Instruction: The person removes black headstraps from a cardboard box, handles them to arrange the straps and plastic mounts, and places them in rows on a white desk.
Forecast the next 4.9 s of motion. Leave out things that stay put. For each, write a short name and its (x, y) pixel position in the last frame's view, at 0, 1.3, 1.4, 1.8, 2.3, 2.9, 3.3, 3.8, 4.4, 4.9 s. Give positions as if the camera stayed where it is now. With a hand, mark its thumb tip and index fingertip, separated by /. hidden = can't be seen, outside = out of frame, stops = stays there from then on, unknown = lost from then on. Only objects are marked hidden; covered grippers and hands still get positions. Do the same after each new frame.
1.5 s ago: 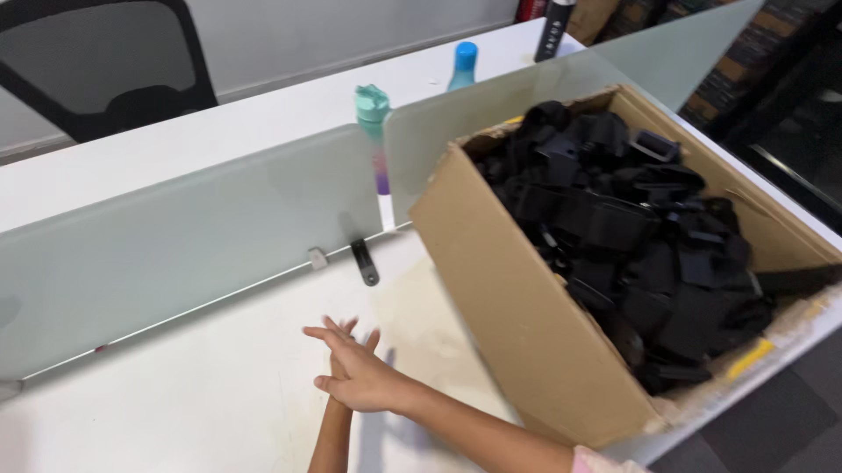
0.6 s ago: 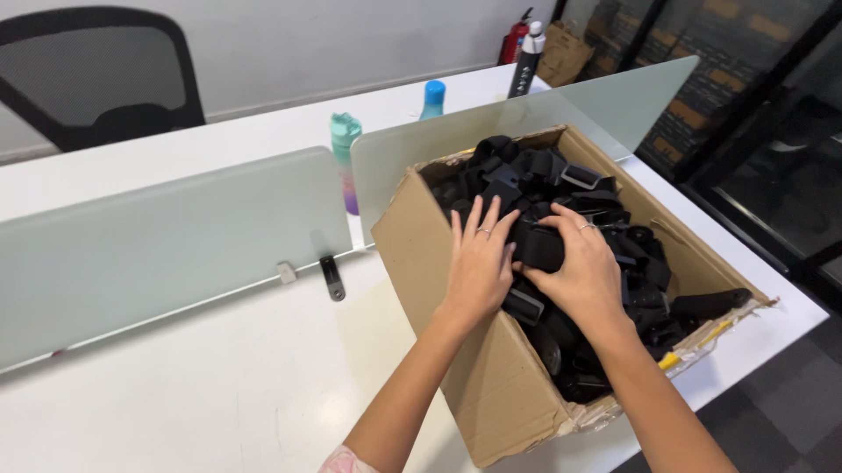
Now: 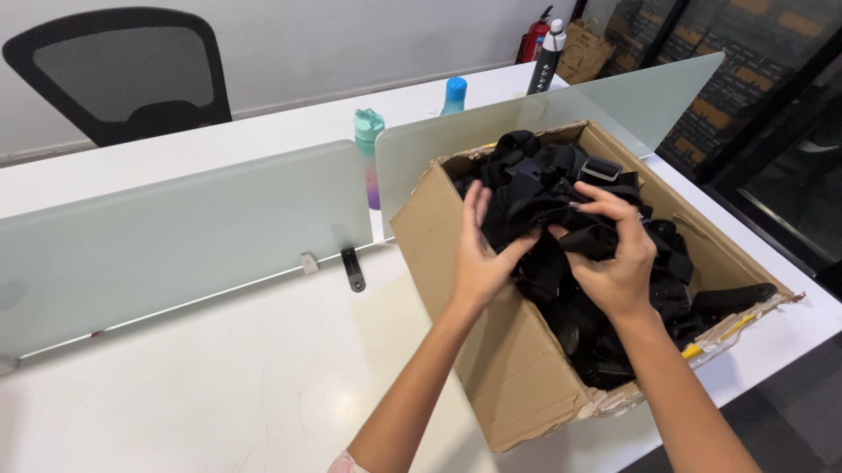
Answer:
black elastic headstrap: (550, 218) (340, 324) (337, 323) (335, 342) (312, 351) (309, 331) (312, 345) (335, 346) (321, 374) (307, 383)
left hand: (536, 232)/(481, 183) (277, 334)/(299, 326) (285, 330)/(303, 326) (301, 333)/(307, 336) (307, 341)/(308, 325) (235, 366)/(228, 340) (248, 357)/(254, 342) (336, 372)/(335, 360) (321, 412)/(315, 346) (315, 412)/(299, 350)
right hand: (555, 228)/(589, 207) (382, 314)/(383, 281) (374, 317)/(380, 287) (344, 342)/(351, 324) (319, 364)/(344, 326) (370, 323)/(391, 295) (364, 327)/(380, 300) (353, 331)/(370, 300) (334, 356)/(345, 344) (335, 376)/(339, 370)

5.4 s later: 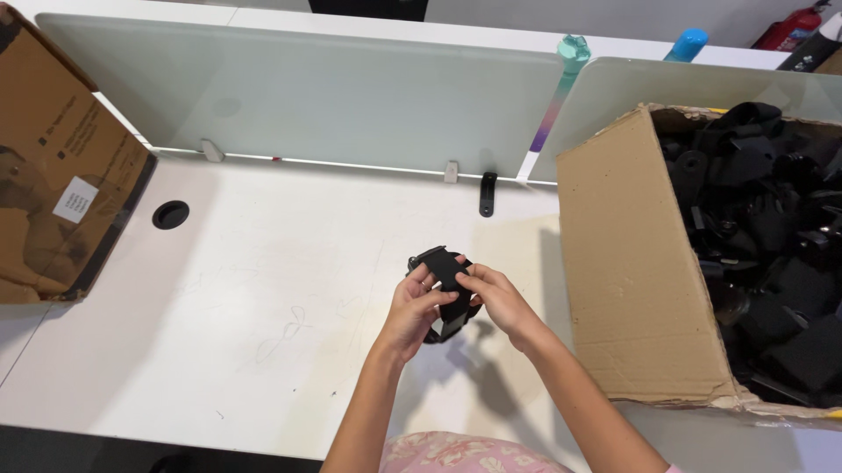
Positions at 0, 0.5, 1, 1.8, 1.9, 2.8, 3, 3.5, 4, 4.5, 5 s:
black elastic headstrap: (446, 284) (443, 286) (446, 298) (473, 300) (472, 300) (444, 279) (445, 272) (436, 270) (430, 265) (430, 231) (411, 214)
left hand: (454, 296)/(455, 258) (434, 297)/(444, 259) (433, 293)/(442, 286) (429, 263)/(473, 291) (442, 267)/(469, 285) (443, 260)/(446, 247) (440, 268)/(433, 254) (433, 263)/(419, 258) (431, 259)/(415, 244) (431, 234)/(427, 234) (397, 218)/(396, 216)
right hand: (459, 275)/(456, 288) (459, 290)/(441, 283) (457, 275)/(454, 296) (471, 258)/(465, 268) (470, 260)/(465, 273) (492, 251)/(447, 267) (502, 244)/(452, 261) (507, 231)/(443, 255) (439, 266)/(449, 252) (437, 249)/(447, 227) (410, 260)/(422, 216)

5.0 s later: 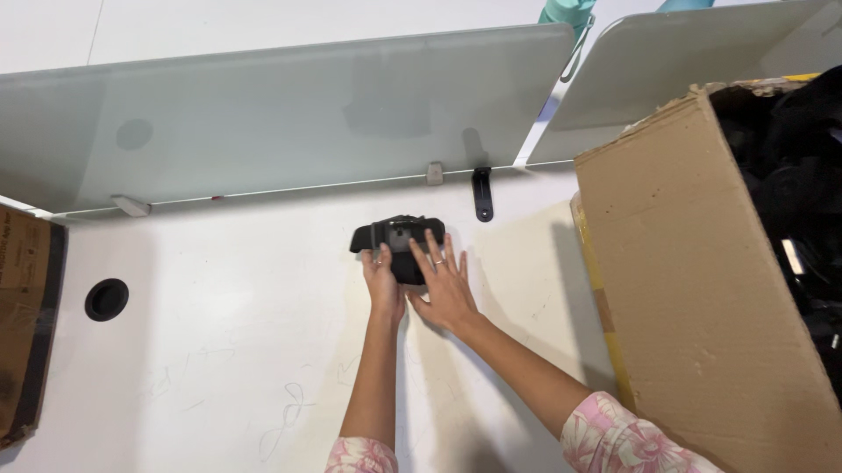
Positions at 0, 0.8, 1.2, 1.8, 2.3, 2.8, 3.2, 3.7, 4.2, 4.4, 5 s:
black elastic headstrap: (401, 243) (377, 213) (381, 201) (375, 217) stops
black plastic mount arm: hidden hidden hidden outside outside outside outside (487, 280) (446, 247) (457, 234) (454, 217)
left hand: (383, 245)/(380, 237) (376, 214)/(353, 225) (388, 232)/(369, 210) (595, 169)/(589, 132) outside outside outside (470, 271)/(447, 243) (440, 259)/(422, 250) (462, 262)/(451, 247) (455, 256)/(456, 227)
right hand: (413, 296)/(414, 240) (412, 301)/(417, 250) (439, 291)/(434, 261) (624, 276)/(584, 230) outside outside outside (521, 314)/(529, 302) (458, 258)/(461, 253) (471, 254)/(467, 246) (470, 243)/(464, 230)

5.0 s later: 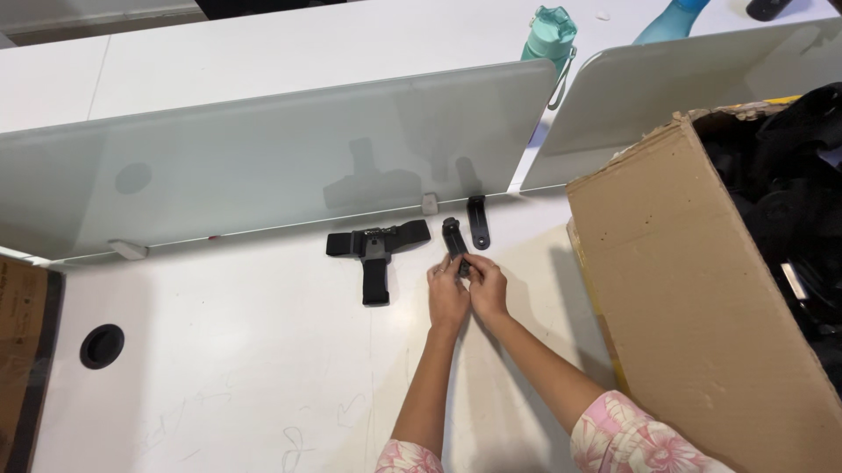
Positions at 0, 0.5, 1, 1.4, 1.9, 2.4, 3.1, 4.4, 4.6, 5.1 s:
black plastic mount arm: (479, 223) (479, 223) (474, 222) (463, 228) stops
black plastic mount arm: (455, 244) (454, 237) (443, 229) (442, 230) (443, 229) stops
black plastic mount arm: hidden hidden hidden hidden hidden hidden hidden hidden (784, 219) outside
left hand: (458, 284)/(458, 255) (466, 270)/(455, 246) (454, 261)/(444, 238) (452, 262)/(441, 239) (452, 261)/(444, 237) (454, 263)/(446, 237) (472, 281)/(434, 249) (789, 224)/(793, 174) (784, 221)/(797, 188) outside
right hand: (472, 270)/(466, 257) (472, 268)/(463, 253) (481, 261)/(478, 237) (475, 264)/(477, 236) (467, 260)/(473, 244) (474, 256)/(473, 245) (462, 263)/(481, 228) (834, 226)/outside (797, 239)/(818, 195) outside

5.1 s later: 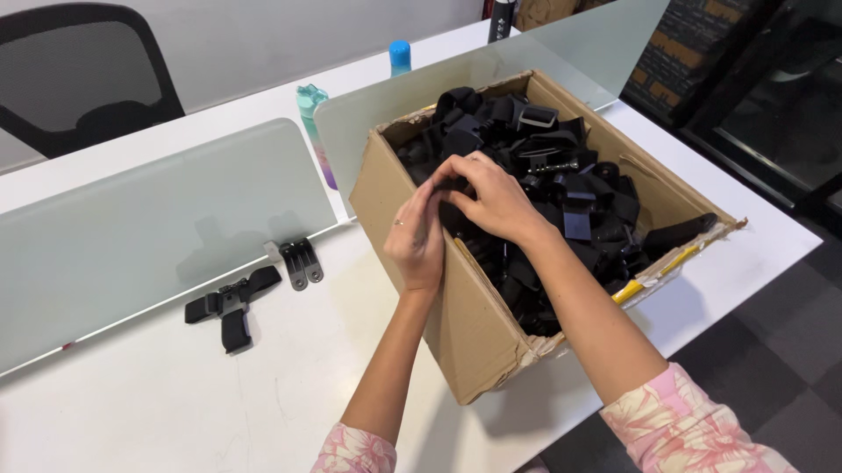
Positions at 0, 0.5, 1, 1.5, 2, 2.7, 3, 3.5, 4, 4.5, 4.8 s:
black plastic mount arm: (447, 192) (409, 209) (410, 218) (360, 267) (280, 302) (330, 274) (332, 265) (328, 261) (316, 261) (311, 264) (318, 262)
left hand: (434, 197)/(428, 178) (387, 212)/(371, 199) (408, 237)/(400, 221) (373, 280)/(368, 267) (296, 323)/(304, 313) (310, 314)/(298, 299) (306, 310)/(291, 292) (302, 307)/(292, 291) (302, 312)/(293, 294) stops
right hand: (446, 196)/(441, 176) (432, 200)/(444, 189) (429, 189)/(440, 177) (352, 293)/(364, 227) (306, 323)/(302, 305) (346, 293)/(348, 284) (351, 282)/(354, 275) (343, 275)/(353, 271) (323, 276)/(336, 263) (328, 274)/(335, 261) (342, 289)/(354, 264)

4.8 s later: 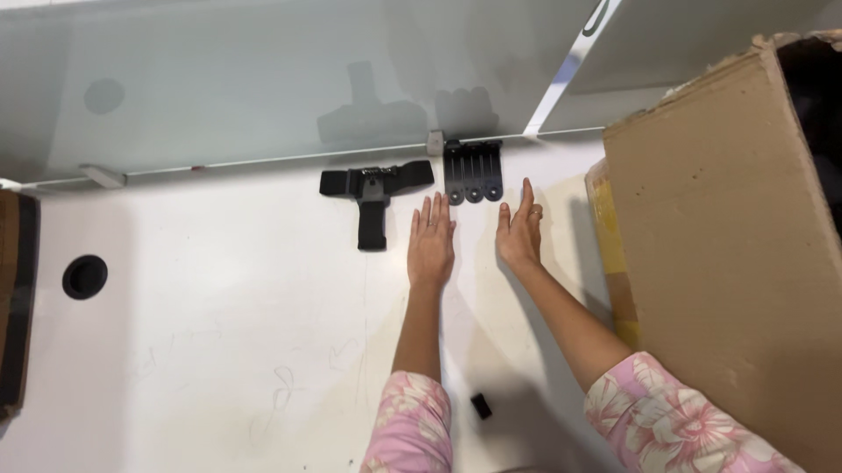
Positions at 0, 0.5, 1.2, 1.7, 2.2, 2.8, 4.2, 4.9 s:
small black rectangular clip: (482, 406) (482, 406) (479, 365) (483, 348) (483, 335) (484, 329) (426, 224) (413, 221)
left hand: (453, 222)/(444, 196) (442, 266)/(436, 244) (424, 301)/(417, 276) (422, 302)/(417, 277) (421, 303)/(416, 278) (420, 303)/(416, 278) (395, 298)/(365, 282) (394, 296)/(364, 280)
right hand: (505, 206)/(529, 180) (461, 337)/(486, 331) (473, 353)/(490, 347) (473, 357)/(484, 338) (484, 328)/(484, 327) (486, 322)/(483, 316) (433, 231)/(431, 220) (418, 230)/(423, 217)

